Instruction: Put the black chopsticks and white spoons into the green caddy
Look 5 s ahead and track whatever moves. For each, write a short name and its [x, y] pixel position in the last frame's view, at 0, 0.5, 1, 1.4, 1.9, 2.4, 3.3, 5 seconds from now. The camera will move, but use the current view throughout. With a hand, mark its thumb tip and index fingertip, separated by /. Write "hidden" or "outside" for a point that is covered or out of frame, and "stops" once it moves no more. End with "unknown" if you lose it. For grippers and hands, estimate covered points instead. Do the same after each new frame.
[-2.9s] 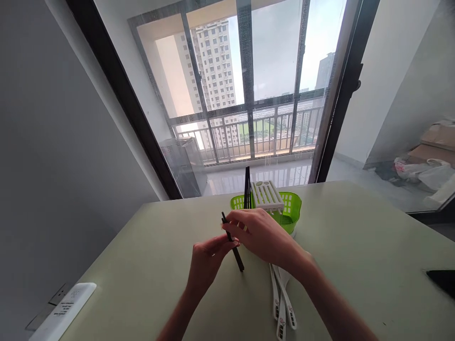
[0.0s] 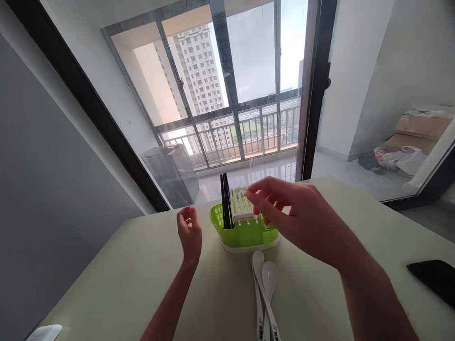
white soup spoon: [268, 297] [268, 297] [268, 297] [268, 297] [268, 297] [270, 308] [292, 299] [228, 225]
left hand: [195, 210]/[194, 210] [252, 261]/[250, 263] [257, 268]/[251, 263] [258, 273]/[253, 267] [258, 272]/[253, 264] [254, 272]/[251, 259] [252, 270]/[249, 257] [249, 264]/[248, 252]
right hand: [249, 198]/[246, 203] [230, 215]/[231, 221] [227, 218]/[226, 223] [223, 236]/[221, 240] [274, 272]/[270, 263] [274, 274]/[278, 284] [298, 269]/[302, 275] [226, 228]/[223, 230]

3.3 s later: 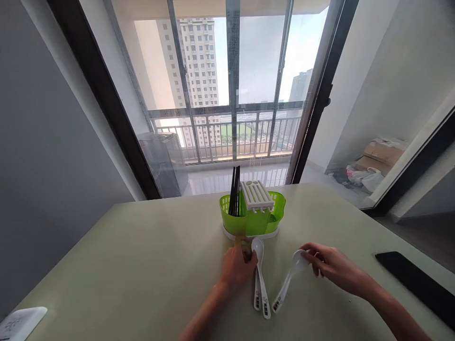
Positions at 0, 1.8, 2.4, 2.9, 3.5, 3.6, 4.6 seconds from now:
white soup spoon: [289, 278] [239, 211] stops
white soup spoon: [261, 276] [261, 276] [257, 278] [254, 281] [213, 232] [198, 196] [226, 202]
left hand: [254, 254]/[251, 244] [253, 248]/[251, 239] [254, 246]/[254, 249] [253, 245]/[250, 256] [196, 206]/[197, 208] [183, 185]/[179, 185] [224, 203]/[221, 202]
right hand: [299, 251]/[299, 259] [240, 212]/[236, 214] [242, 216]/[239, 220] [281, 227]/[277, 218] [312, 273]/[309, 265] [311, 276]/[306, 268] [313, 275]/[305, 268]

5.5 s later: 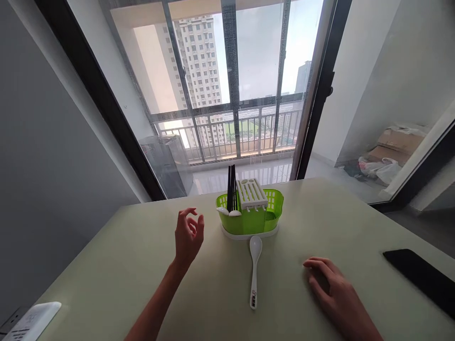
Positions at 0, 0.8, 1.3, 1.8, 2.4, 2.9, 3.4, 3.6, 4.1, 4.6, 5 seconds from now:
green utensil caddy: [250, 211] [250, 211] [250, 211] [250, 211] [250, 211] [250, 211] [250, 211] [250, 211] [250, 211] [251, 213] [260, 208]
white soup spoon: [255, 268] [255, 269] [246, 271] [199, 225] [218, 190] [217, 198] [215, 202] [214, 203] [260, 185] stops
left hand: [203, 217]/[197, 211] [263, 253]/[254, 242] [254, 256]/[254, 257] [191, 205]/[193, 205] [209, 179]/[206, 178] [216, 196]/[215, 194] [216, 202]/[216, 200] [212, 204]/[213, 198] [190, 230]/[191, 228] [192, 233]/[194, 232] [193, 234]/[195, 233]
right hand: [311, 275]/[304, 268] [311, 274]/[303, 269] [311, 277]/[304, 272] [310, 278]/[303, 272] [310, 276]/[303, 273] [309, 275]/[303, 272] [309, 274]/[303, 273] [308, 275]/[303, 274] [276, 241]/[277, 221] [264, 231]/[265, 219] [278, 222]/[277, 212]

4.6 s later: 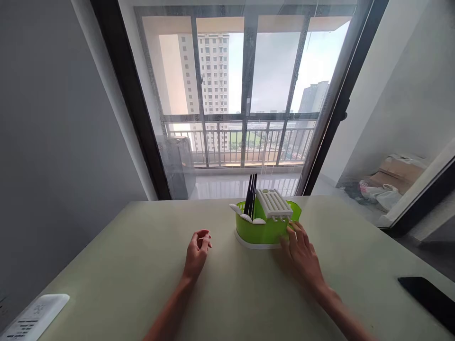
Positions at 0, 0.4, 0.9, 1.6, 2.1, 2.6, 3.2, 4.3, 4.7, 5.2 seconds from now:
green utensil caddy: [267, 221] [276, 217] [298, 207] [302, 205] stops
right hand: [283, 240]/[282, 228] [296, 232]/[293, 223] [316, 222]/[314, 215] [296, 243]/[292, 237] [269, 238]/[264, 240] [270, 240]/[264, 241] [270, 239]/[264, 241] [270, 239]/[264, 241] [272, 235]/[266, 238] [315, 223]/[317, 222]

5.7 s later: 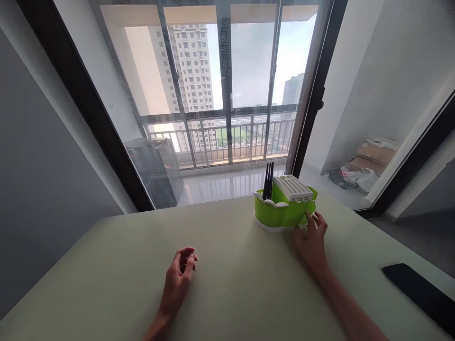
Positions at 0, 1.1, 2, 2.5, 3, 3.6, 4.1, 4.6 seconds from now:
green utensil caddy: [285, 206] [265, 210] [231, 233] stops
bundle of black chopsticks: [268, 183] [268, 183] [268, 183] [209, 206] [210, 206] [171, 186] [121, 297] outside
left hand: [195, 253]/[195, 251] [195, 253]/[195, 251] [170, 211]/[169, 211] [226, 190]/[216, 188] [222, 178]/[223, 189] [138, 160]/[141, 159] [133, 235]/[124, 238] [139, 262]/[131, 269]
right hand: [296, 226]/[303, 211] [280, 232]/[281, 219] [256, 253]/[250, 239] stops

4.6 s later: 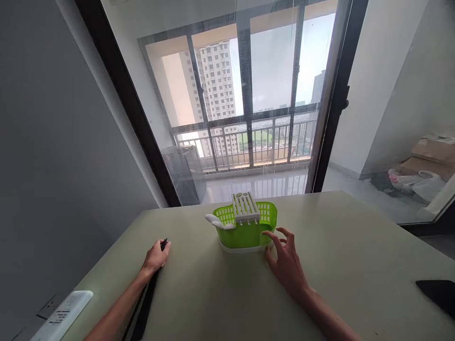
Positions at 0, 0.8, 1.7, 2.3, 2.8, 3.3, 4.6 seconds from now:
bundle of black chopsticks: [147, 296] [144, 307] [147, 302] [151, 296] stops
white soup spoon: [229, 226] [229, 226] [229, 223] [226, 215] [194, 202] [176, 272] [177, 284]
white soup spoon: [218, 224] [218, 224] [221, 223] [222, 217] [193, 207] [172, 275] [172, 288]
white soup spoon: [212, 219] [212, 219] hidden hidden [191, 211] [168, 277] [169, 289]
left hand: [173, 242]/[167, 246] [172, 249]/[168, 245] [235, 226]/[233, 223] [230, 217]/[224, 214] [187, 187]/[185, 203] [187, 248]/[170, 259] [189, 250]/[180, 261]

